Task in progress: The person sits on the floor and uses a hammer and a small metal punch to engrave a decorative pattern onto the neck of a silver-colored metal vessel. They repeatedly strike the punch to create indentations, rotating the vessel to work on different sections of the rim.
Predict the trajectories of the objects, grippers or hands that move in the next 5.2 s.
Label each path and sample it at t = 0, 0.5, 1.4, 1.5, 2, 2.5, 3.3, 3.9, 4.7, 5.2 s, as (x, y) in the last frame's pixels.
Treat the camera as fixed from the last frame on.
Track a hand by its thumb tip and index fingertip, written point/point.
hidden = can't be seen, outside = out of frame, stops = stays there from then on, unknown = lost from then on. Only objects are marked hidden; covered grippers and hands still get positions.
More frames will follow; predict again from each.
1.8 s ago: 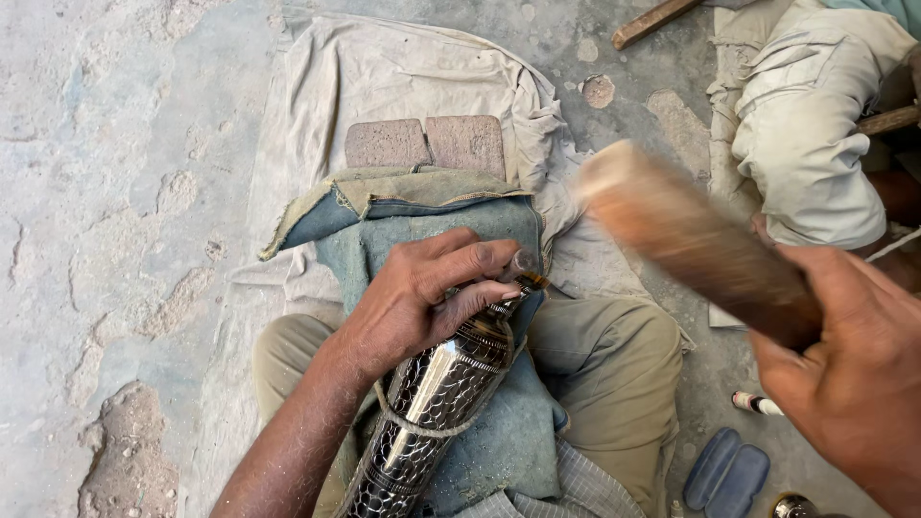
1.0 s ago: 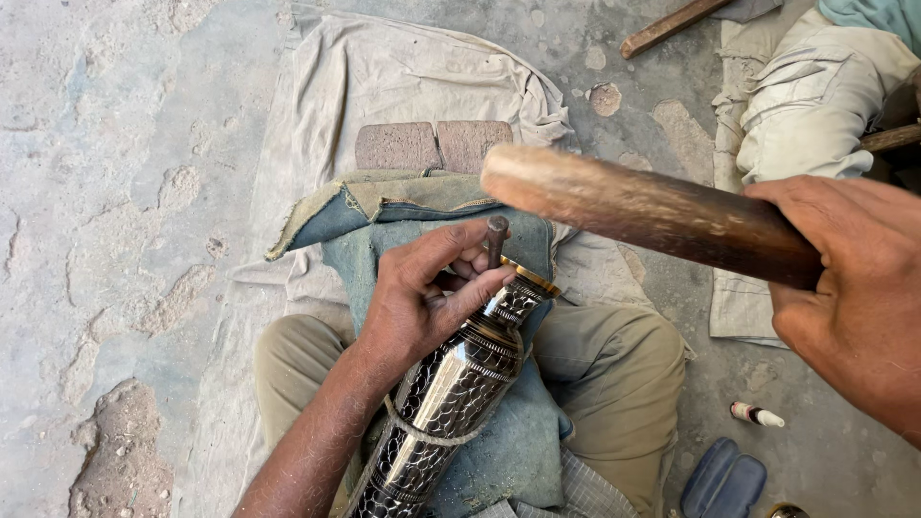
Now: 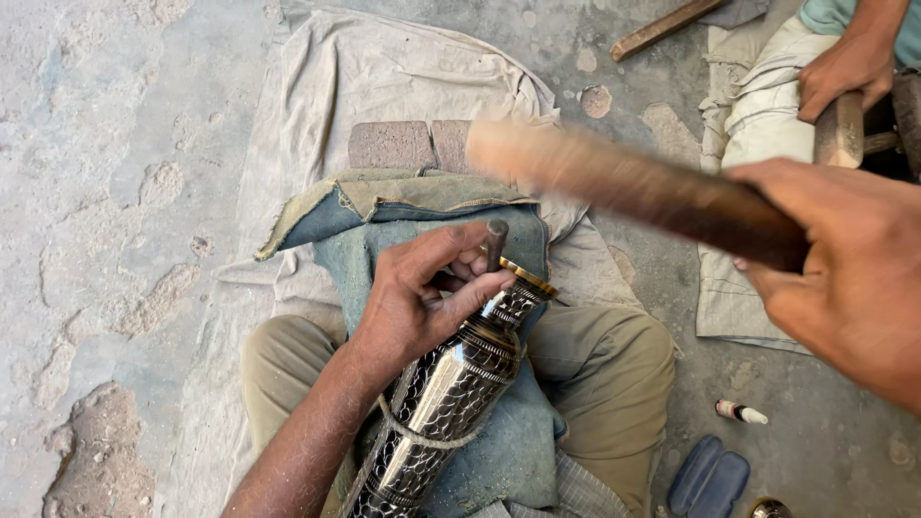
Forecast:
wooden mallet stick: (648, 194) (660, 167) (691, 150) (653, 224) (693, 195) (701, 304) (676, 263) (670, 243) (624, 256) (641, 292)
small metal punch: (494, 245) (496, 243) (497, 251) (499, 251) (502, 259) (545, 270) stops
left hand: (506, 286)/(494, 230) (505, 286)/(497, 231) (501, 290)/(500, 240) (502, 294)/(501, 243) (511, 295)/(505, 255) (534, 300)/(541, 256) (531, 302)/(540, 261) (531, 302)/(541, 263) (533, 304)/(542, 262) (537, 308)/(546, 273)
right hand: (755, 254)/(734, 196) (751, 264)/(725, 222) (751, 267)/(739, 219) (747, 274)/(739, 222) (719, 307)/(734, 228) (724, 407)/(744, 281) (686, 371)/(711, 249) (680, 348)/(720, 230) (659, 337)/(701, 226) (721, 364)/(750, 278)

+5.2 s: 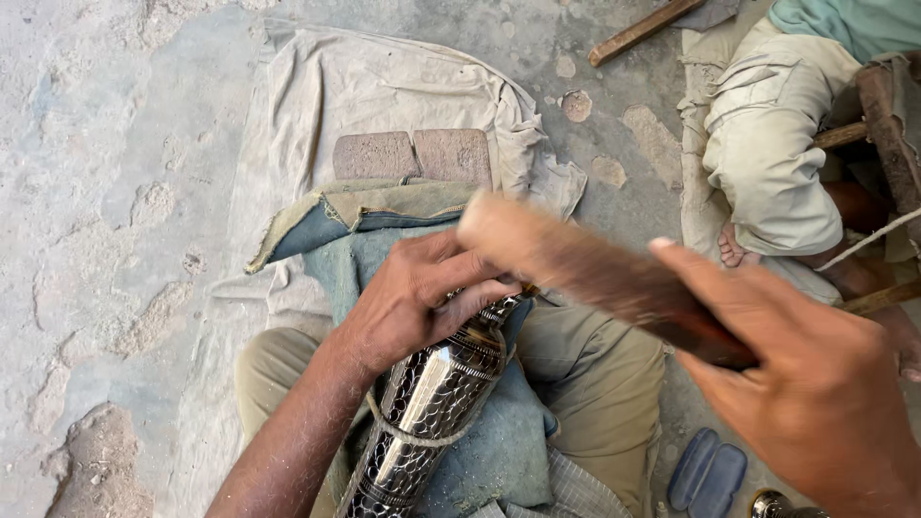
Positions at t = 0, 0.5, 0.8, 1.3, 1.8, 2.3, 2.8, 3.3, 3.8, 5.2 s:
wooden mallet stick: (616, 282) (712, 259) (677, 292) (865, 281) (784, 210) (669, 295) (748, 319) (690, 315) (667, 310) (812, 276)
small metal punch: (528, 264) (530, 260) (526, 266) (526, 255) (526, 258) (517, 275) (533, 282) (535, 280) (542, 278) (546, 277)
right hand: (692, 348)/(715, 265) (727, 355)/(739, 283) (724, 351)/(736, 266) (747, 285)/(819, 187) (738, 315)/(766, 277) (729, 352)/(754, 286) (676, 423)/(689, 362) (672, 384)/(716, 346) (679, 390)/(711, 356) (694, 374)/(736, 351)

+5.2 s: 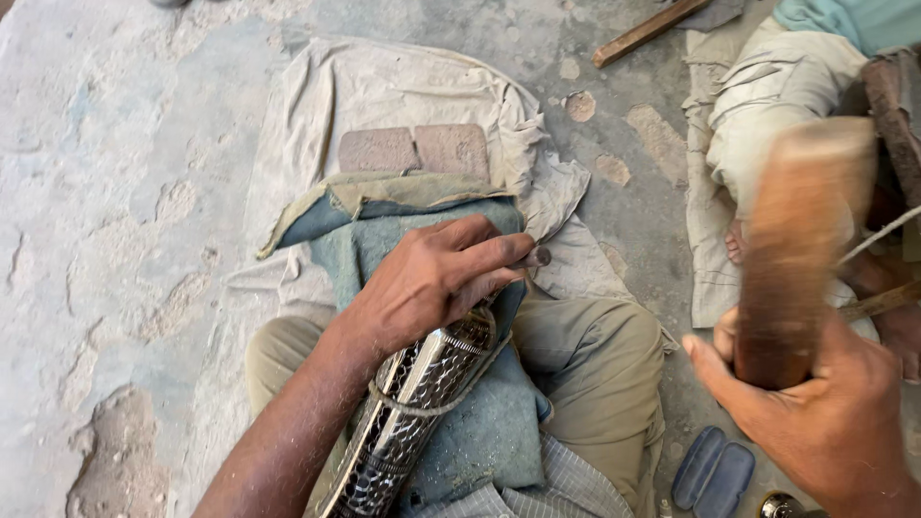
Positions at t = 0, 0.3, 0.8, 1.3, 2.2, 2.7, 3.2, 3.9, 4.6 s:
wooden mallet stick: (794, 259) (759, 295) (648, 305) (639, 311) (681, 267) (637, 307) (807, 230) (667, 277) (840, 274)
small metal punch: (534, 259) (516, 253) (525, 258) (520, 268) (529, 256) (521, 263) (525, 253) stops
left hand: (516, 281)/(529, 247) (510, 284)/(510, 249) (512, 288)/(524, 245) (515, 288)/(528, 251) (516, 286)/(528, 247) (516, 287)/(526, 245) (513, 282)/(522, 244) (513, 284)/(526, 247) (511, 283)/(518, 243)
right hand: (682, 356)/(723, 334) (668, 379)/(691, 337) (659, 393)/(687, 343) (660, 372)/(698, 339) (658, 364)/(694, 337) (675, 377)/(698, 353) (676, 322)/(708, 297) (694, 362)/(700, 322) (710, 317)/(733, 305)

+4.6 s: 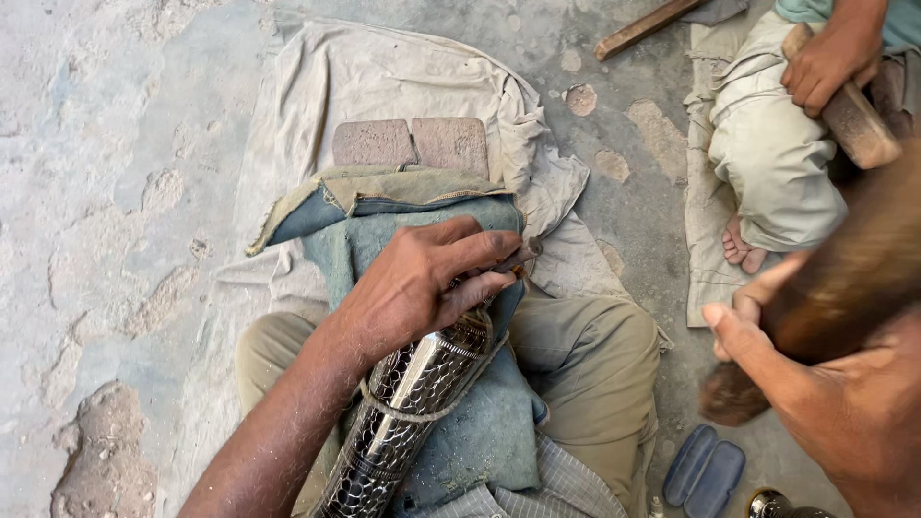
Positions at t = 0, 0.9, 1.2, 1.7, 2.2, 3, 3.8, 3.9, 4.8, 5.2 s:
wooden mallet stick: (842, 281) (675, 348) (624, 333) (790, 324) (612, 349) hidden hidden hidden (811, 297) (766, 207)
small metal punch: (524, 253) (552, 275) (540, 272) (534, 269) (485, 293) (393, 369) (403, 285) (400, 236) (503, 242) (503, 238)
engraved metal vase: (413, 396) (413, 396) (413, 396) (413, 396) (409, 382) (419, 360) (413, 378) stops
left hand: (508, 284)/(516, 244) (522, 300)/(537, 266) (518, 295)/(536, 256) (515, 289)/(533, 252) (480, 320)/(473, 282) (434, 399)/(406, 370) (431, 326)/(415, 323) (424, 273)/(412, 261) (490, 273)/(505, 225) (490, 268)/(508, 222)
right hand: (709, 321)/(733, 309) (612, 425)/(636, 381) (613, 411)/(649, 365) (657, 393)/(699, 362) (578, 391)/(591, 348) (497, 248)/(491, 241) (492, 343)/(495, 333) (491, 340)/(493, 334) (688, 374)/(708, 330) (690, 324)/(726, 259)

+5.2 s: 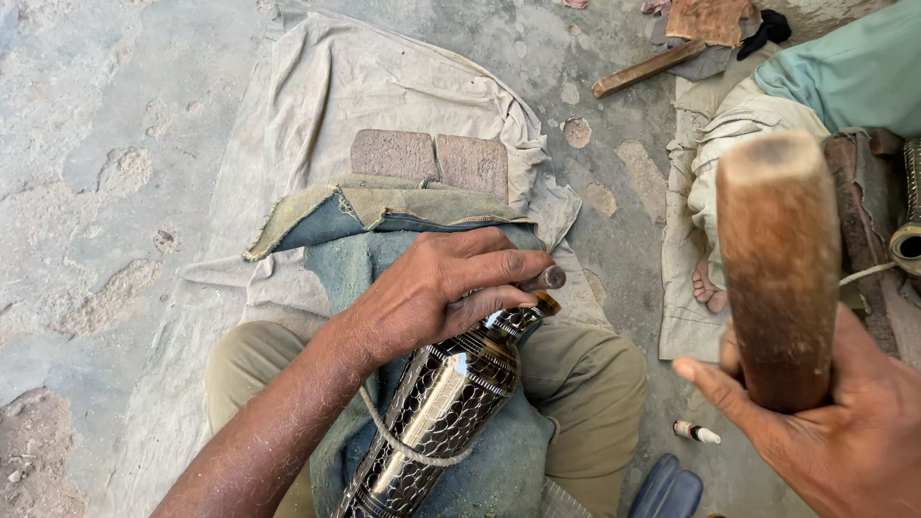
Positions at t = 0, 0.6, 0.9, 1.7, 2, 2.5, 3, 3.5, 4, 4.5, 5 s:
wooden mallet stick: (780, 273) (702, 312) (674, 325) (692, 351) (731, 324) (658, 341) (655, 332) (847, 367) (751, 316) (759, 334) (800, 317)
small metal punch: (545, 279) (544, 290) (537, 298) (549, 280) (562, 299) (548, 302) (556, 300) (565, 298) (565, 298) (566, 303) (563, 296)
left hand: (530, 308)/(551, 264) (527, 309)/(551, 273) (525, 309)/(547, 279) (541, 315)/(547, 273) (541, 321)/(559, 282) (539, 324)/(558, 285) (547, 319)/(570, 281) (546, 318)/(567, 281) (546, 318)/(570, 280) (548, 319)/(570, 290) (551, 320)/(561, 281)
right hand: (702, 373)/(738, 316) (722, 371)/(749, 306) (727, 367)/(754, 310) (652, 404)/(660, 356) (673, 420)/(693, 365) (729, 406)/(755, 341) (730, 389)/(753, 345) (741, 368)/(766, 357) (741, 370)/(767, 332) (725, 378)/(756, 326) (690, 386)/(704, 369)

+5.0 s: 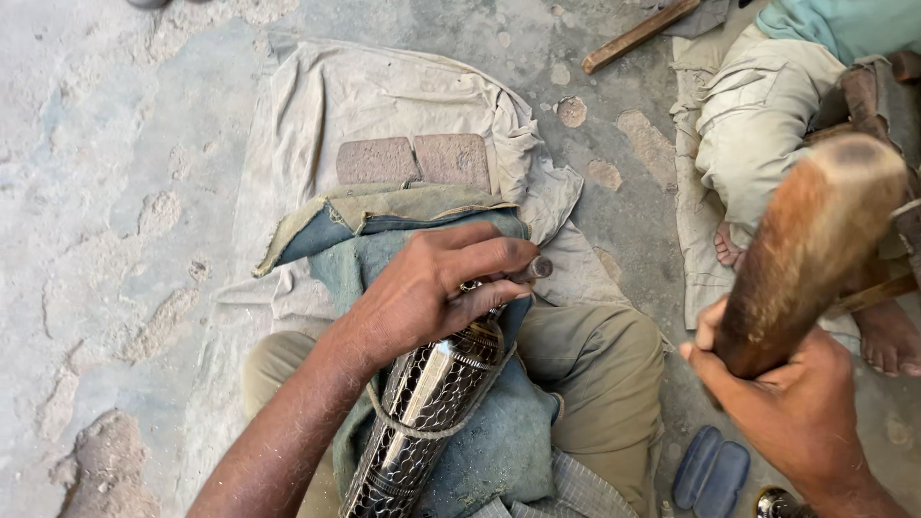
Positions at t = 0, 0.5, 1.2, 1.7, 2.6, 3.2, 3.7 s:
wooden mallet stick: (799, 262) (626, 300) (641, 251) (577, 266) (714, 245) (687, 259) (822, 233)
right hand: (692, 347)/(705, 328) (694, 352)/(704, 301) (666, 320)/(677, 267) (659, 313)/(660, 268) (701, 312)/(716, 281) (699, 318)/(718, 279) (704, 305)/(717, 295)

